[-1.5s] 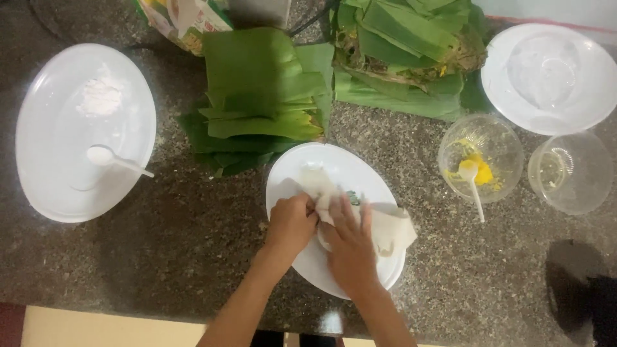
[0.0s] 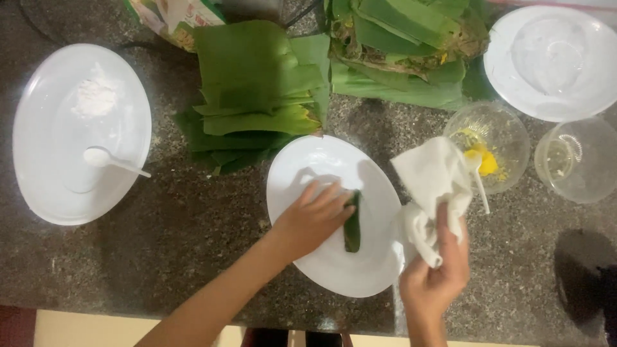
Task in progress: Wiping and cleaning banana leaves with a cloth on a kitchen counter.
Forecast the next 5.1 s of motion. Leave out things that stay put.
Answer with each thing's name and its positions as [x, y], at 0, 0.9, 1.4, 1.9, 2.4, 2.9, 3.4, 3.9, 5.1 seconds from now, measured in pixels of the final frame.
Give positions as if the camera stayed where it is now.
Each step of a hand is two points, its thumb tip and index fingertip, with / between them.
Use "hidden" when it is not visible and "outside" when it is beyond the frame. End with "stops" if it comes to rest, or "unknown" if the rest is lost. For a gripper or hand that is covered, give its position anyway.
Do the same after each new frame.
white cloth: [434, 191] [374, 200] [383, 216] [484, 300] [441, 260] [434, 295] stops
small dark green banana leaf strip: [352, 223] [333, 204] [336, 203] [335, 198] [318, 201] [316, 211] [305, 223] [317, 216] hidden
left hand: [335, 218]/[349, 209] [313, 235]/[322, 206] [310, 240]/[322, 205] [308, 226]/[314, 207] [306, 226]/[302, 223] [294, 227]/[293, 220] [273, 242]/[280, 227] [287, 228]/[294, 218] [233, 97]/[240, 88]
right hand: [432, 235]/[442, 211] [371, 234]/[363, 199] [379, 243]/[363, 217] [575, 292]/[559, 298] [418, 281]/[456, 239] [351, 199]/[348, 191] [372, 189]/[371, 188] [473, 132]/[473, 134] [389, 174]/[400, 135]

